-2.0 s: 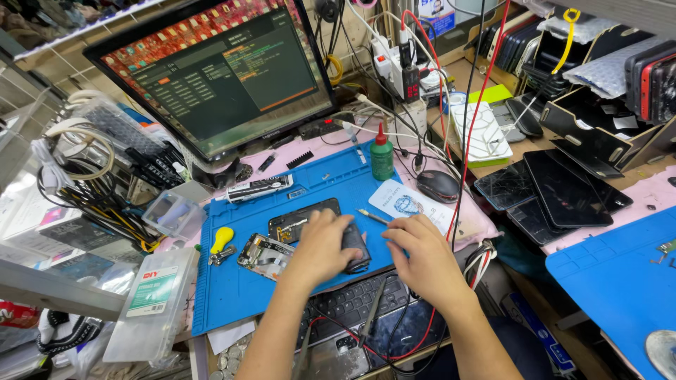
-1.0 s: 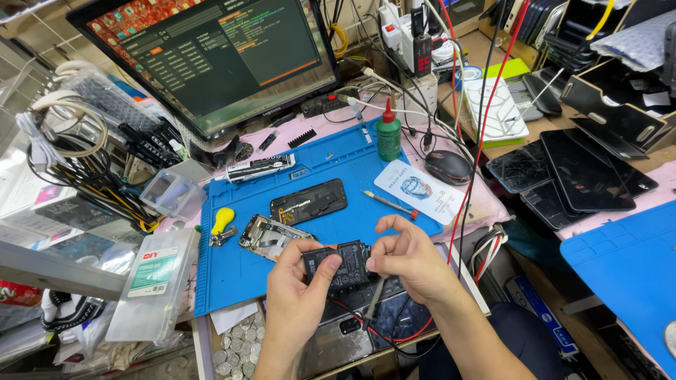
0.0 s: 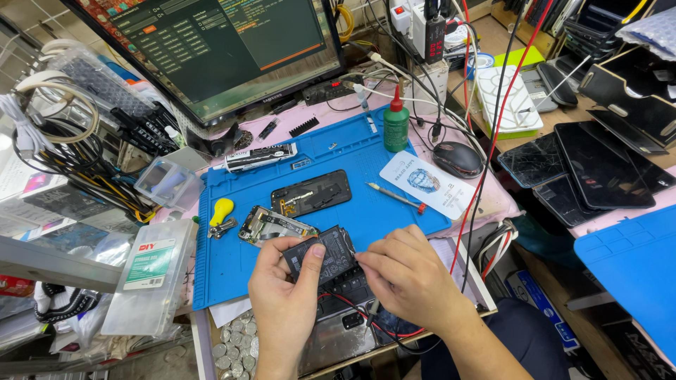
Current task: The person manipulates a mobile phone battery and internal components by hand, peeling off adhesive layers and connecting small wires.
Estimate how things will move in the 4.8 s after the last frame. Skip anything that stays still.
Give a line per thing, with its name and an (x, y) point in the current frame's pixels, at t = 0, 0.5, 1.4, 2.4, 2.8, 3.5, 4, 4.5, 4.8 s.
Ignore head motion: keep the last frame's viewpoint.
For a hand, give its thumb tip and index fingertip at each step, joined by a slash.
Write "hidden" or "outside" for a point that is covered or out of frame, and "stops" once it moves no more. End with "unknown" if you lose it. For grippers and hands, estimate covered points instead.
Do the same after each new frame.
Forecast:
black phone battery with orange tab: (320, 258) (333, 265) (328, 270) (338, 281) (333, 284) (331, 275) (336, 275) (336, 274) (331, 269)
left hand: (317, 249)/(305, 243) (335, 257)/(322, 249) (327, 265)/(312, 253) (341, 274)/(328, 260) (335, 279)/(322, 266) (334, 268)/(319, 259) (340, 267)/(325, 258) (337, 267)/(325, 258) (330, 261)/(319, 252)
right hand: (366, 268)/(359, 255) (373, 268)/(374, 264) (377, 281)/(375, 273) (382, 287)/(387, 281) (392, 277)/(399, 268) (374, 286)/(372, 277) (377, 283)/(374, 276) (384, 275)/(387, 273) (375, 284)/(372, 275)

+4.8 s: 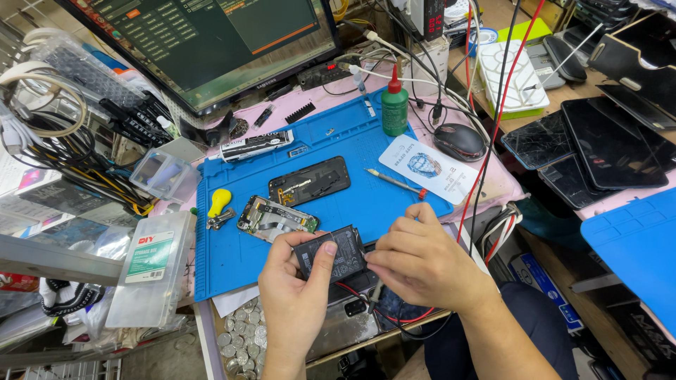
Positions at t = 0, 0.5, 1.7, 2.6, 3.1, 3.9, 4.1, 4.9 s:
black phone battery with orange tab: (331, 255) (334, 256) (337, 215) (375, 195) (346, 227) (345, 256) stops
gray test probe with black lead: (377, 291) (377, 291) (377, 291) (384, 289) (408, 206) (391, 256) (390, 254) hidden
left hand: (330, 247)/(318, 238) (336, 247)/(323, 242) (338, 217)/(322, 203) (379, 193)/(361, 184) (348, 211)/(341, 186) (339, 230)/(338, 212) (342, 233)/(340, 214) (345, 235)/(341, 215)
right hand: (376, 270)/(371, 261) (374, 266)/(373, 260) (391, 228)/(395, 223) (409, 280)/(398, 278) (415, 217)/(397, 205) (394, 265)/(378, 242) stops

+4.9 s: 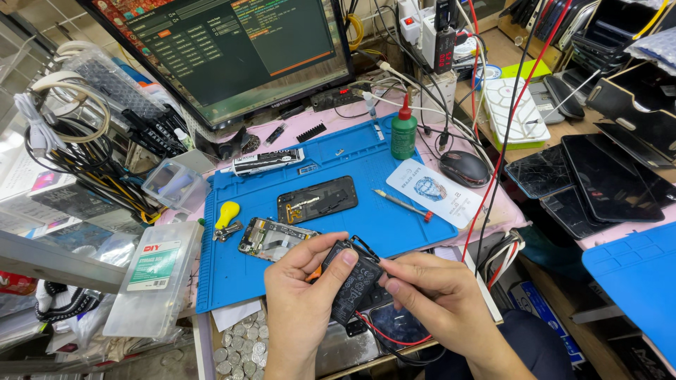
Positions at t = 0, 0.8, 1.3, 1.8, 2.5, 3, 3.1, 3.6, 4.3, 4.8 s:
black phone battery with orange tab: (350, 281) (350, 283) (353, 284) (353, 288) (356, 292) (355, 283) (360, 286) (375, 280) (383, 277) (367, 292)
gray test probe with black lead: hidden hidden (395, 275) (391, 277) hidden hidden hidden (423, 277) (425, 277) (420, 274)
left hand: (349, 255)/(346, 235) (349, 257)/(344, 239) (353, 262)/(347, 241) (356, 266)/(347, 245) (359, 275)/(349, 256) (345, 262)/(341, 254) (354, 261)/(353, 255) (379, 274)/(374, 261) (388, 282)/(386, 260) (366, 272)/(363, 252)
right hand: (393, 288)/(381, 264) (392, 289)/(380, 264) (392, 286)/(383, 259) (395, 283)/(381, 253) (379, 278)/(373, 238) (415, 253)/(411, 212) (396, 266)/(397, 243) (391, 266)/(393, 256) (397, 273)/(401, 274) (434, 296)/(433, 301)

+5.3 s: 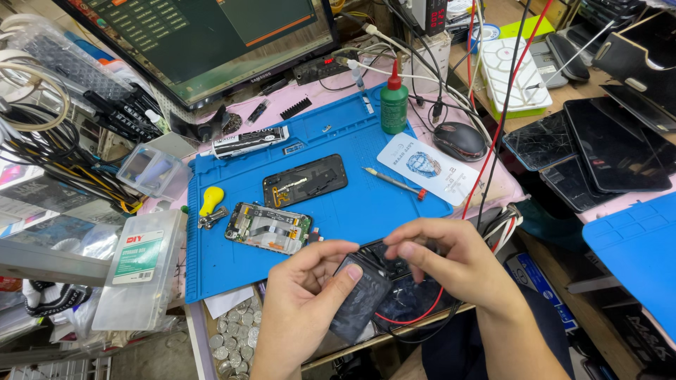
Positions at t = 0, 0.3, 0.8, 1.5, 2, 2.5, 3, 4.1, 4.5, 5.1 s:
black phone battery with orange tab: (355, 296) (357, 305) (359, 308) (354, 301) (360, 296) (361, 301) (359, 293) (356, 273) (357, 262) (352, 266)
gray test probe with black lead: (407, 254) (404, 253) (403, 258) (409, 262) (413, 271) (419, 268) (410, 272) (402, 257) (399, 252) (406, 256)
left hand: (356, 273)/(356, 249) (365, 284)/(353, 261) (365, 288)/(364, 274) (368, 289)/(363, 274) (376, 296)/(346, 249) (378, 301)/(343, 240) (374, 287)/(327, 234) (339, 258)/(332, 248) (330, 242)/(326, 236) (332, 249)/(318, 243)
right hand: (401, 251)/(389, 242) (384, 279)/(368, 253) (386, 283)/(377, 269) (387, 289)/(383, 278) (388, 285)/(389, 270) (394, 295)/(394, 284) (383, 278)/(389, 269) (376, 288)/(367, 261) (370, 259)/(378, 252) (358, 277)/(368, 263)

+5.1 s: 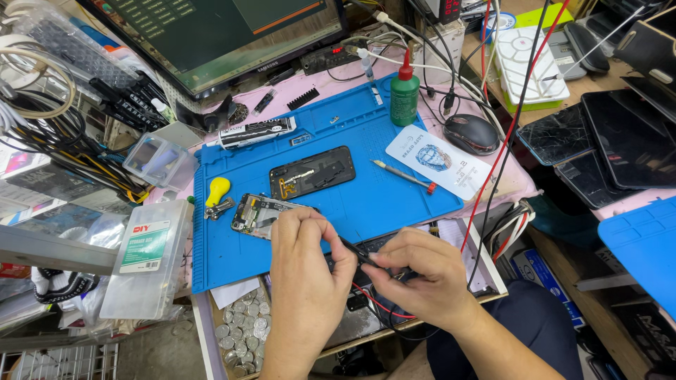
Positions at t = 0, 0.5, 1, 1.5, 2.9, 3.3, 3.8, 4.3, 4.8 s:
black phone battery with orange tab: (361, 261) (382, 270) (395, 274) (397, 282) (398, 300) (397, 303) (388, 282) (317, 274) (332, 279)
gray test probe with black lead: (416, 252) (423, 255) hidden hidden (435, 274) (432, 270) (428, 258) (412, 258) (396, 258)
left hand: (340, 243)/(327, 236) (341, 248)/(339, 236) (372, 267)/(371, 253) (371, 275)/(367, 265) (376, 280)/(369, 278) (365, 269)/(369, 274) (371, 290)/(360, 268) (323, 256)/(322, 233) (340, 270)/(338, 245)
right hand: (367, 272)/(377, 258) (388, 266)/(392, 257) (388, 272)/(391, 255) (385, 285)/(387, 269) (401, 294)/(395, 278) (399, 290)/(392, 279) (396, 265)/(391, 256) (377, 266)/(362, 243) (381, 273)/(365, 252)

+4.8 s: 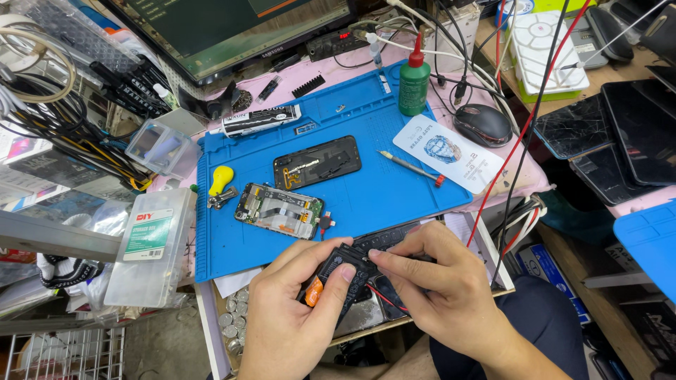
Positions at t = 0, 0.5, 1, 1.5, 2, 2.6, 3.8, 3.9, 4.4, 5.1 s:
black phone battery with orange tab: (339, 280) (341, 282) (342, 282) (346, 285) (344, 294) stops
gray test probe with black lead: (407, 259) (414, 263) (388, 266) hidden hidden hidden hidden hidden (403, 271) (401, 272)
left hand: (348, 271)/(345, 244) (349, 275)/(348, 248) (351, 275)/(349, 247) (354, 275)/(353, 248) (350, 279)/(351, 257) (351, 279)/(348, 253) (351, 281)/(351, 257) (349, 282)/(350, 257) (349, 281)/(350, 255) (354, 283)/(357, 255)
right hand: (390, 274)/(374, 253) (404, 275)/(370, 253) (389, 277)/(375, 248) (392, 274)/(374, 252) (405, 282)/(373, 261) (385, 278)/(370, 254) (400, 281)/(368, 265) (386, 279)/(368, 265) (391, 280)/(375, 239) (388, 282)/(380, 246)

